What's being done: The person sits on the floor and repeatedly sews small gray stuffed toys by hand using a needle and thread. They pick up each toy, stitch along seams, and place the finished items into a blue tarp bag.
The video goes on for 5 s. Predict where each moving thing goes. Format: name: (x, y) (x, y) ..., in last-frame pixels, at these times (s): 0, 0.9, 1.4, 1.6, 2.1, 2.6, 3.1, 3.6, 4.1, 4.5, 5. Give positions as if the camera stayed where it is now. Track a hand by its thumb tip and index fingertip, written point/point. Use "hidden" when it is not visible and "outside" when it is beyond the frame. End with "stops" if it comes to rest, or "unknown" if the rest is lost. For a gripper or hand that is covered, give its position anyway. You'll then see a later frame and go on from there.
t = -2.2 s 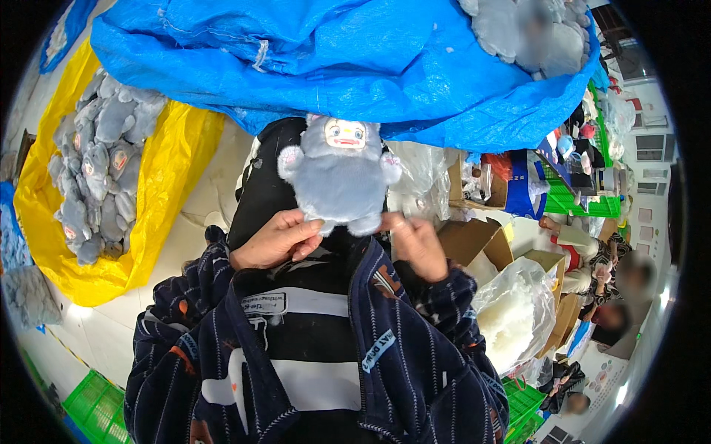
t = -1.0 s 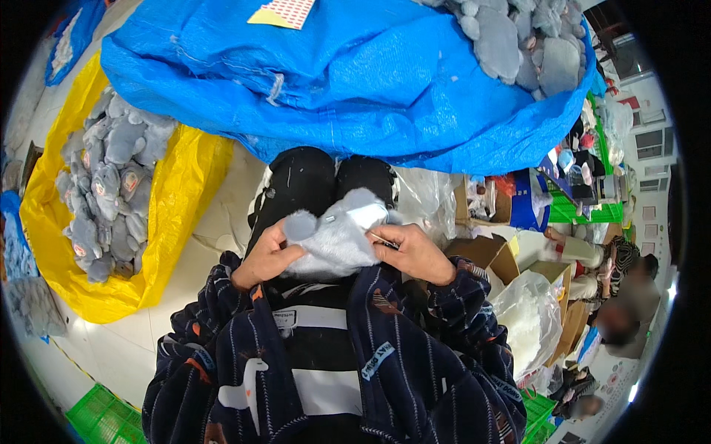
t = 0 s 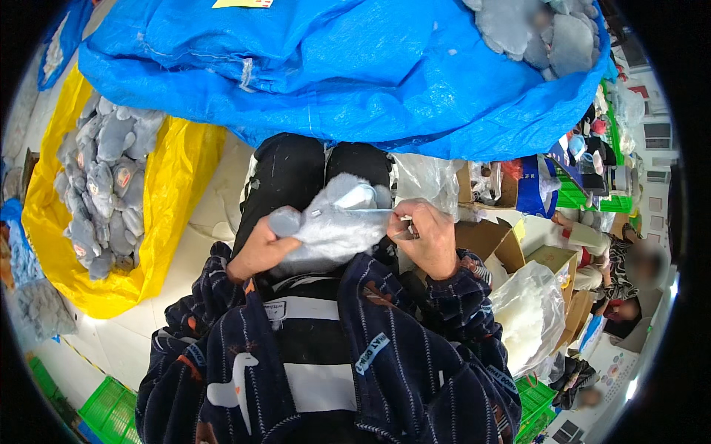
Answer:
gray plush toy: (333, 225) (328, 232) (286, 209) (293, 223) (304, 238) (317, 252) (313, 242) (347, 229) (92, 197) hidden hidden
gray plush toy: (505, 24) (505, 24) (505, 24) (505, 24) (505, 24) (505, 24) (505, 24) (505, 24) (505, 24) (505, 12) (352, 173)
small thread snips: (408, 225) (379, 242) (377, 157) (353, 198) (382, 237) (380, 239) (404, 222) (312, 269) (507, 80) hidden hidden
left hand: (300, 242)/(304, 225) (305, 258)/(292, 235) (264, 237)/(235, 232) (287, 237)/(265, 190) (291, 257)/(281, 219) (309, 273)/(314, 223) (300, 275)/(293, 218) (325, 260)/(328, 233) (64, 230)/(44, 220) (166, 191)/(162, 168) (332, 210)/(329, 146)
right hand: (391, 226)/(399, 215) (366, 248)/(359, 229) (346, 162)/(346, 154) (323, 204)/(324, 194) (353, 241)/(365, 238) (350, 248)/(356, 254) (368, 230)/(369, 237) (320, 270)/(325, 249) (476, 71)/(475, 69) (498, 39)/(513, 33) (392, 213)/(393, 197)

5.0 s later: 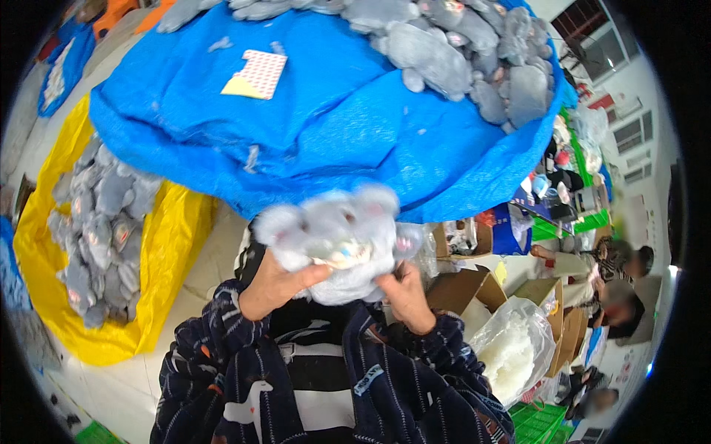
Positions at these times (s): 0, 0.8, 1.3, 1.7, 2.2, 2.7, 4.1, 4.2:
gray plush toy: (337, 244) (330, 320) (350, 302) (355, 305) (332, 320) (329, 329) (347, 304) (347, 304)
small thread snips: hidden (399, 297) (329, 337) (366, 343) (352, 314) (338, 314) (357, 328) (358, 325)
left hand: (324, 276)/(317, 223) (307, 333)/(320, 289) (335, 326)/(341, 287) (339, 327)/(333, 308) (314, 329)/(312, 311) (313, 336)/(311, 318) (334, 324)/(329, 305) (334, 324)/(328, 304)
right hand: (373, 273)/(372, 260) (377, 301)/(373, 296) (343, 332)/(331, 320) (363, 341)/(358, 323) (344, 317)/(337, 301) (331, 324)/(335, 318) (355, 335)/(351, 315) (357, 332)/(355, 314)

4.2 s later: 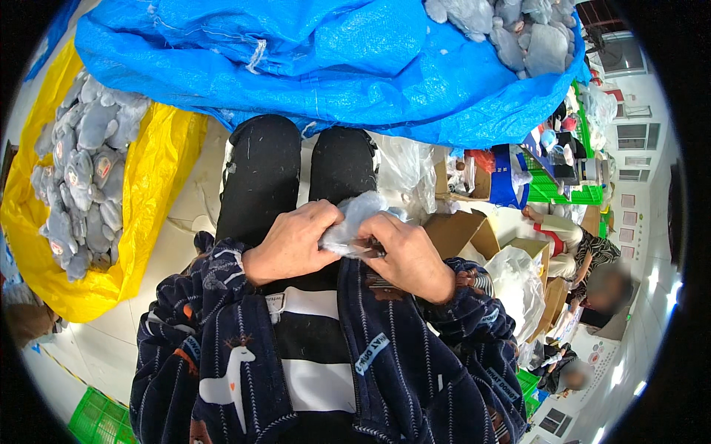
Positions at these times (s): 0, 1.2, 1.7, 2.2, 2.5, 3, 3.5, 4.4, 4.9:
gray plush toy: (358, 222) (350, 224) (355, 218) (351, 219) (352, 214) (327, 213) (314, 207) (346, 208) (367, 214)
small thread snips: (368, 248) (395, 191) (388, 217) (362, 236) (350, 233) (356, 225) (363, 217) (398, 205) (419, 223)
left hand: (338, 247)/(334, 223) (328, 252)/(322, 236) (346, 246)/(351, 226) (338, 223)/(328, 224) (341, 222)/(331, 225) (304, 230)/(305, 191) (289, 218)/(289, 183) (353, 230)/(369, 184) (366, 207)/(363, 201)
right hand: (365, 256)/(366, 234) (376, 198)/(379, 201) (365, 220)/(371, 219) (362, 249)/(364, 217) (353, 246)/(354, 220) (432, 183)/(426, 199) (356, 219)/(364, 204) (374, 203)/(381, 202) (403, 225)/(405, 196)

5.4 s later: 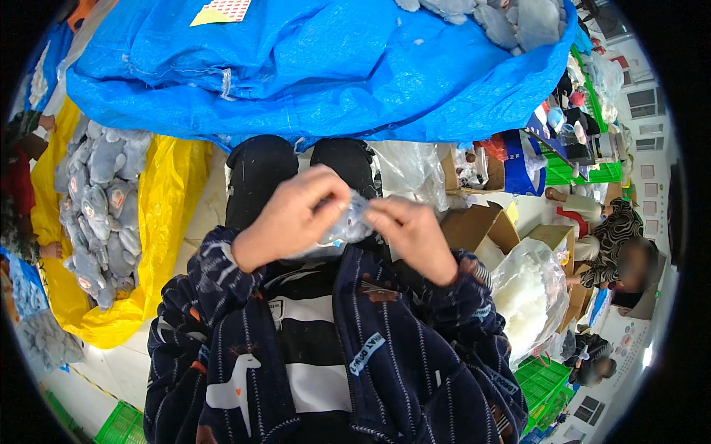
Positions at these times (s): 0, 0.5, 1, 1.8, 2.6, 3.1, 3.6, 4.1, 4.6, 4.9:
gray plush toy: (344, 224) (318, 211) (321, 206) (318, 204) (312, 202) (307, 204) stops
small thread snips: (394, 227) (383, 224) (375, 221) hidden (293, 206) (281, 213) (274, 213) (278, 210) (283, 207) (278, 211)
left hand: (338, 205)/(339, 202) (279, 166)/(281, 163) (282, 230)/(282, 217) (318, 206)/(305, 159) (285, 225)/(288, 222) (286, 225)/(291, 215) (292, 221)/(292, 211) (293, 224)/(291, 215) (290, 221)/(287, 214) (286, 216)/(283, 216)
right hand: (371, 216)/(367, 208) (360, 163)/(355, 173) (362, 223)/(365, 209) (337, 168)/(334, 153) (301, 217)/(296, 191) (296, 218)/(282, 197) (297, 210)/(274, 194) (296, 211)/(283, 204) (283, 215)/(263, 189) (284, 189)/(283, 171)

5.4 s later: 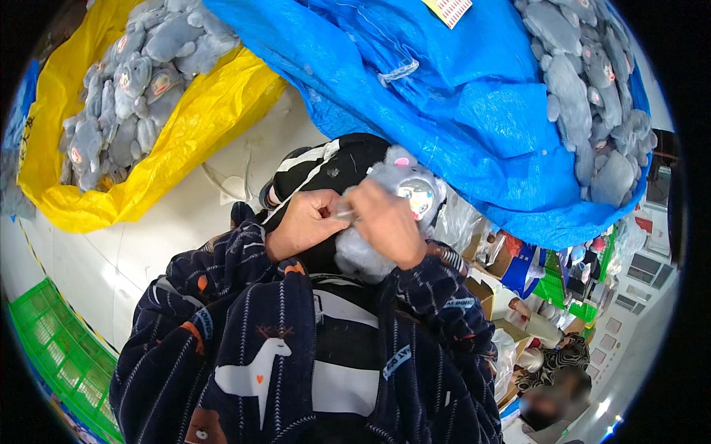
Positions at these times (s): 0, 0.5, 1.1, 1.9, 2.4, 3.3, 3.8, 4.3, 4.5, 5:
gray plush toy: (383, 216) (387, 217) (386, 216) (388, 204) (383, 212) (385, 194) (185, 136) hidden hidden hidden
gray plush toy: (570, 100) (570, 100) (570, 100) (570, 100) (570, 100) (570, 100) (570, 100) (571, 103) (506, 136) (412, 227)
small thread snips: (345, 213) (335, 218) (376, 227) (410, 234) (425, 238) (396, 249) (455, 238) (525, 222) (553, 214) hidden
left hand: (352, 219)/(335, 221) (351, 221)/(335, 217) (332, 213)/(332, 215) (312, 222)/(313, 219) (382, 259)/(405, 242) (331, 218)/(319, 230) (92, 138)/(112, 121) (311, 166)/(323, 165) (369, 155)/(402, 175) (383, 241)/(377, 150)
right hand: (353, 212)/(353, 198) (342, 216)/(347, 206) (356, 232)/(365, 204) (332, 234)/(333, 212) (414, 234)/(417, 230) (383, 246)/(367, 248) (474, 213)/(475, 195) (556, 121)/(557, 120) (516, 208)/(518, 187) (430, 238)/(445, 201)

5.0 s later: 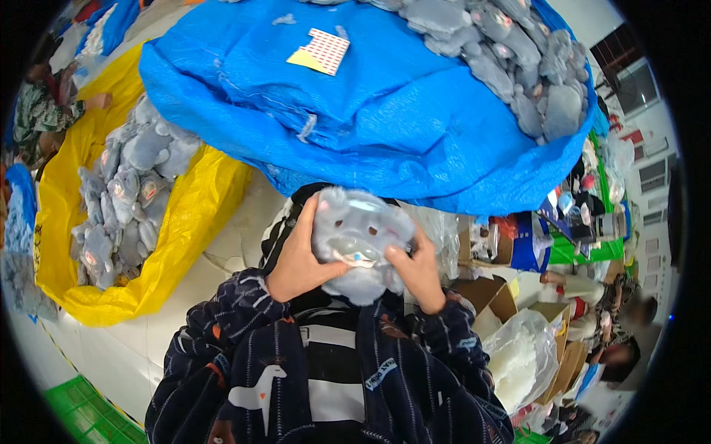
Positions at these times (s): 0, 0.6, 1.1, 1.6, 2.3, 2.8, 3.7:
gray plush toy: (358, 242) (369, 249) (386, 269) (395, 265) (363, 266) (351, 245) (356, 236)
small thread snips: hidden hidden (429, 268) (388, 296) (374, 258) hidden hidden
left hand: (349, 265)/(313, 194) (339, 244)/(336, 234) (368, 295)/(369, 249) (377, 291)/(380, 264) (359, 276)/(356, 256) (324, 233)/(333, 232) (337, 252)/(338, 245)
right hand: (382, 247)/(391, 213) (399, 245)/(401, 243) (400, 273)/(402, 263) (396, 290)/(394, 276) (371, 257)/(377, 253) (379, 242)/(381, 239) (363, 269)/(371, 241)

